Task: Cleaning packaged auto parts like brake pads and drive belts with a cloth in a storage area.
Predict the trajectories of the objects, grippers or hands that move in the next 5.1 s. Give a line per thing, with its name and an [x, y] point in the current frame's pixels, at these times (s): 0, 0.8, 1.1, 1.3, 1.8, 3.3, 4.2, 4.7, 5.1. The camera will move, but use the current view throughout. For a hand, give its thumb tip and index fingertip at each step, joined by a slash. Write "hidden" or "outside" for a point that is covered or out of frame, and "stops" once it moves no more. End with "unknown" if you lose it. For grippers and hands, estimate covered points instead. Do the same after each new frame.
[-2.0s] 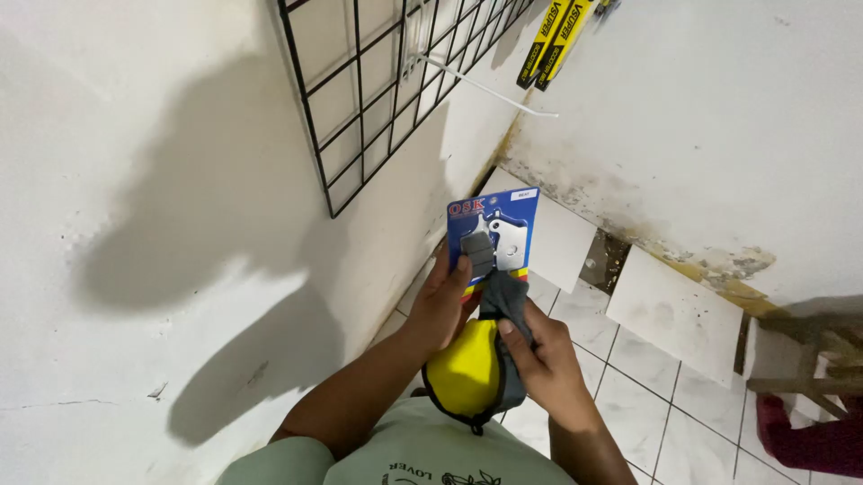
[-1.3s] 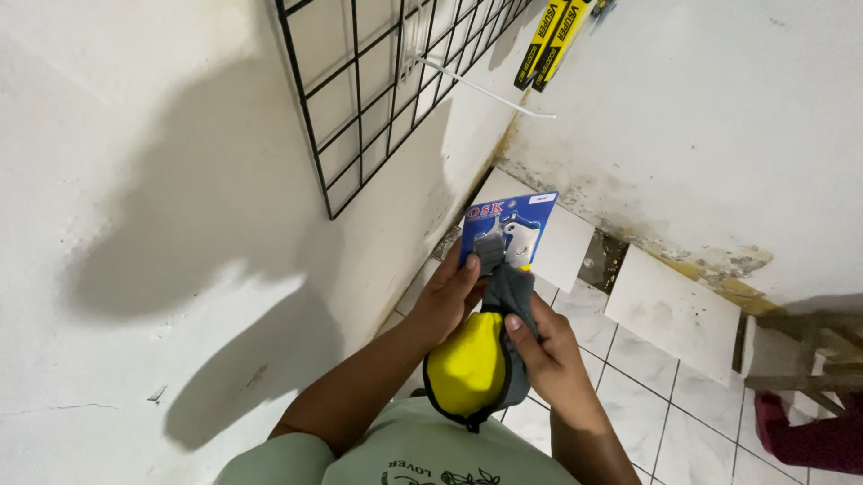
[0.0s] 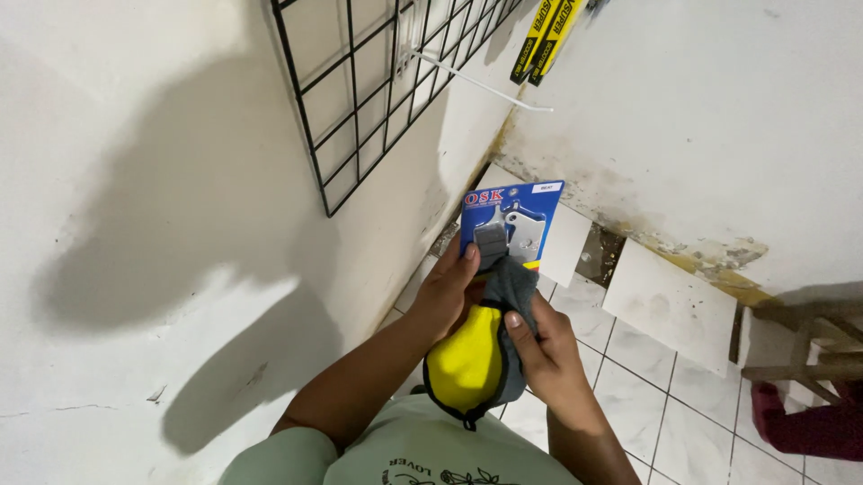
blue OSK brake pad package: [507, 234] [525, 244] [526, 246] [514, 248] [525, 272] [544, 275] [527, 275] [521, 271] [508, 254]
yellow and gray cloth: [484, 342] [496, 329] [499, 329] [509, 337] [541, 336] [530, 345] [527, 334] [532, 336] [518, 336]
left hand: [474, 252]/[489, 226] [489, 264]/[505, 236] [484, 262]/[499, 232] [476, 251]/[493, 218] [490, 271]/[508, 244] [506, 297]/[531, 277] [494, 289]/[519, 267] [480, 279]/[500, 248] [466, 260]/[485, 234]
right hand: [509, 317]/[496, 297] [525, 312]/[515, 290] [530, 306]/[513, 289] [537, 310]/[529, 309] [558, 301]/[560, 316] [543, 320]/[543, 300] [551, 308]/[549, 295] [559, 307]/[560, 311] [545, 314]/[540, 302]

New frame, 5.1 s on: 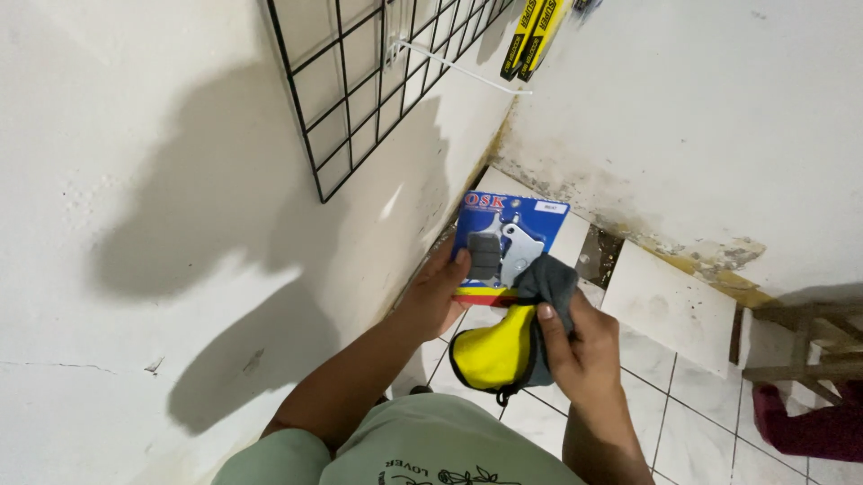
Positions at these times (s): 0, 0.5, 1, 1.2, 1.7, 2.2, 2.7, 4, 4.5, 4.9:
blue OSK brake pad package: [506, 251] [508, 239] [522, 229] [503, 221] [504, 220] [510, 218] [514, 219] [504, 222] [518, 233] [512, 232]
yellow and gray cloth: [515, 331] [523, 315] [477, 336] [500, 334] [493, 329] [482, 323] [480, 322] [485, 328] [480, 313] [476, 321]
left hand: [464, 256]/[482, 231] [465, 240]/[479, 212] [483, 232]/[486, 199] [461, 222]/[473, 193] [462, 221]/[472, 192] [470, 221]/[473, 196] [439, 205]/[483, 193] [431, 207]/[471, 196] [466, 222]/[500, 209] [450, 231]/[486, 206]
right hand: [543, 309]/[537, 297] [551, 283]/[545, 305] [497, 311]/[494, 320] [528, 305]/[525, 313] [521, 298]/[516, 302] [497, 299]/[497, 296] [490, 301]/[500, 297] [498, 300]/[505, 283] [489, 287]/[504, 264] [481, 291]/[494, 266]

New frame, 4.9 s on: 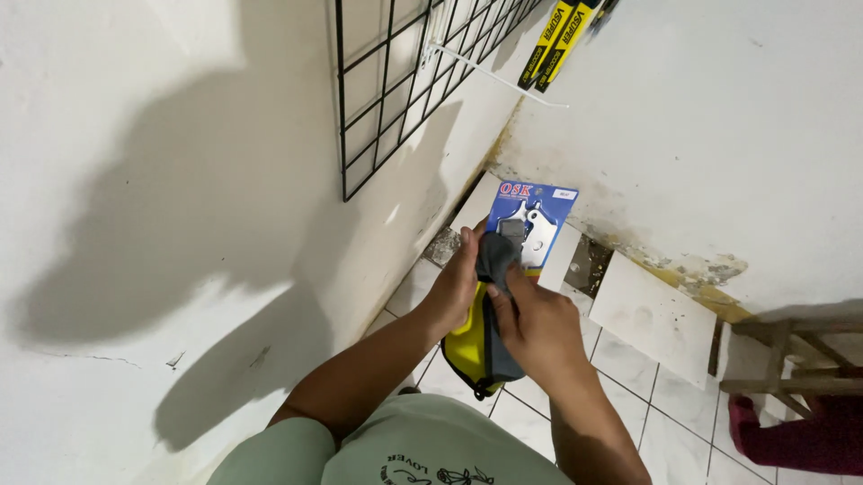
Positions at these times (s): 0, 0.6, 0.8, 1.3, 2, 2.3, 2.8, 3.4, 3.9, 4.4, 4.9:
blue OSK brake pad package: [526, 234] [507, 221] [513, 226] [521, 230] [527, 234] [537, 240] [532, 233] [532, 243] [543, 253] stops
yellow and gray cloth: [485, 321] [494, 333] [485, 336] [486, 331] [500, 315] [500, 314] [502, 312] [502, 309] [508, 301] [514, 308] [521, 309]
left hand: [465, 230]/[499, 208] [498, 237]/[491, 193] [495, 228]/[486, 200] [478, 228]/[496, 202] [479, 235]/[503, 211] [487, 245]/[510, 224] [482, 241]/[516, 240] [489, 260]/[508, 246] [493, 275]/[511, 258] [499, 272]/[517, 249] [496, 274]/[511, 248]
right hand: [493, 292]/[505, 267] [514, 307]/[511, 287] [513, 304]/[498, 281] [518, 297]/[498, 284] [522, 294]/[518, 286] [526, 287]/[527, 282] [532, 296]/[538, 275] [529, 294]/[526, 265] [540, 288]/[542, 254] [541, 278]/[534, 255] [547, 271]/[543, 244]

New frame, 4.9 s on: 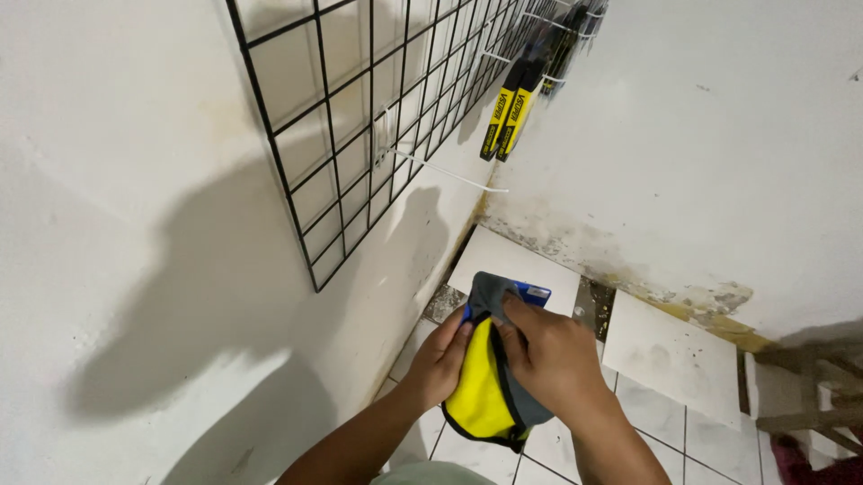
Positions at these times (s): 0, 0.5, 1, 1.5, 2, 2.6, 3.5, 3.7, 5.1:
blue OSK brake pad package: [512, 307] [486, 313] [482, 312] [484, 310] [478, 308] [479, 309] [481, 312] [485, 312] [476, 284]
yellow and gray cloth: [491, 369] [496, 367] [495, 363] [493, 361] [498, 363] [505, 362] [512, 360] [509, 356] [491, 370]
left hand: [469, 333]/[481, 305] [460, 327]/[476, 305] [459, 323]/[476, 303] [456, 321]/[478, 303] [443, 315]/[462, 291] [443, 314]/[466, 295] [444, 317]/[462, 294] [455, 323]/[473, 300] [437, 290]/[458, 270]
right hand: [511, 327]/[504, 300] [527, 336]/[519, 311] [527, 329]/[521, 309] [524, 331]/[515, 310] [532, 330]/[535, 311] [542, 334]/[535, 312] [542, 324]/[540, 303] [537, 321]/[532, 295] [508, 332]/[512, 330]

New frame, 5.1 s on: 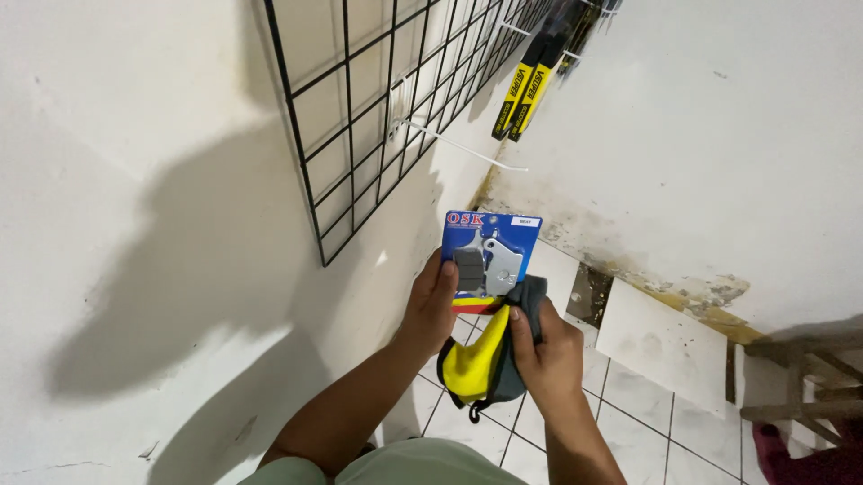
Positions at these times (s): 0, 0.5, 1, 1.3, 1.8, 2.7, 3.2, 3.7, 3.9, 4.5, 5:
blue OSK brake pad package: [487, 264] [493, 252] [502, 256] [490, 257] [515, 298] [491, 271] [496, 272] [490, 263] [485, 266] [494, 280] [503, 292]
yellow and gray cloth: [496, 350] [492, 370] [468, 362] [494, 365] [533, 357] [489, 327] [509, 312] [493, 321] [497, 343] [507, 337] [503, 335]
left hand: [448, 268]/[469, 249] [454, 248]/[479, 235] [475, 264]/[499, 244] [453, 257]/[479, 242] [496, 312]/[496, 275] [465, 280]/[482, 245] [463, 263]/[513, 248] [454, 244]/[506, 229] [454, 247]/[499, 232] [458, 266]/[513, 250] [477, 285]/[505, 272]
right hand: [515, 314]/[520, 312] [516, 362]/[515, 350] [480, 349]/[489, 319] [521, 356]/[520, 331] [570, 273]/[543, 287] [484, 322]/[484, 318] [494, 330]/[496, 319] [478, 352]/[475, 341] [508, 332]/[500, 311] [521, 330]/[515, 306] [517, 317]/[513, 293]

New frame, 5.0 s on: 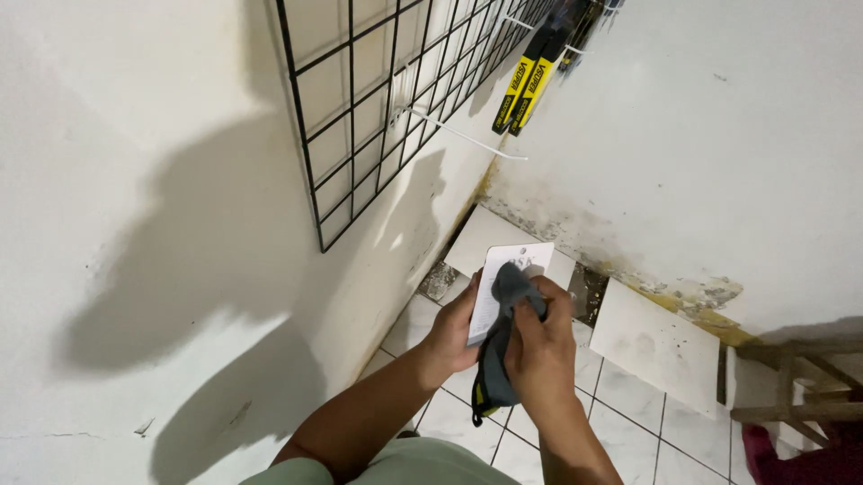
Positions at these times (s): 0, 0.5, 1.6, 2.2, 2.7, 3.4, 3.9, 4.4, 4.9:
blue OSK brake pad package: [504, 291] [503, 293] [502, 295] [495, 301] [499, 295] [492, 277] [482, 268] [473, 265] [467, 262]
yellow and gray cloth: [503, 334] [495, 334] [491, 336] [497, 331] [487, 329] [475, 328] [470, 344] [474, 352] [479, 351]
left hand: [478, 283]/[508, 271] [480, 283]/[505, 267] [470, 285]/[489, 252] [475, 286]/[495, 254] [468, 283]/[485, 254] [460, 265]/[476, 235] [458, 257]/[489, 227] [445, 248]/[478, 224] [441, 248]/[476, 222]
right hand: [518, 316]/[515, 293] [509, 313]/[504, 286] [505, 305]/[496, 298] [512, 288]/[503, 283] [500, 298]/[492, 291] [475, 349]/[463, 329] [475, 359]/[464, 341] [496, 361]/[479, 338] [492, 351]/[481, 336]

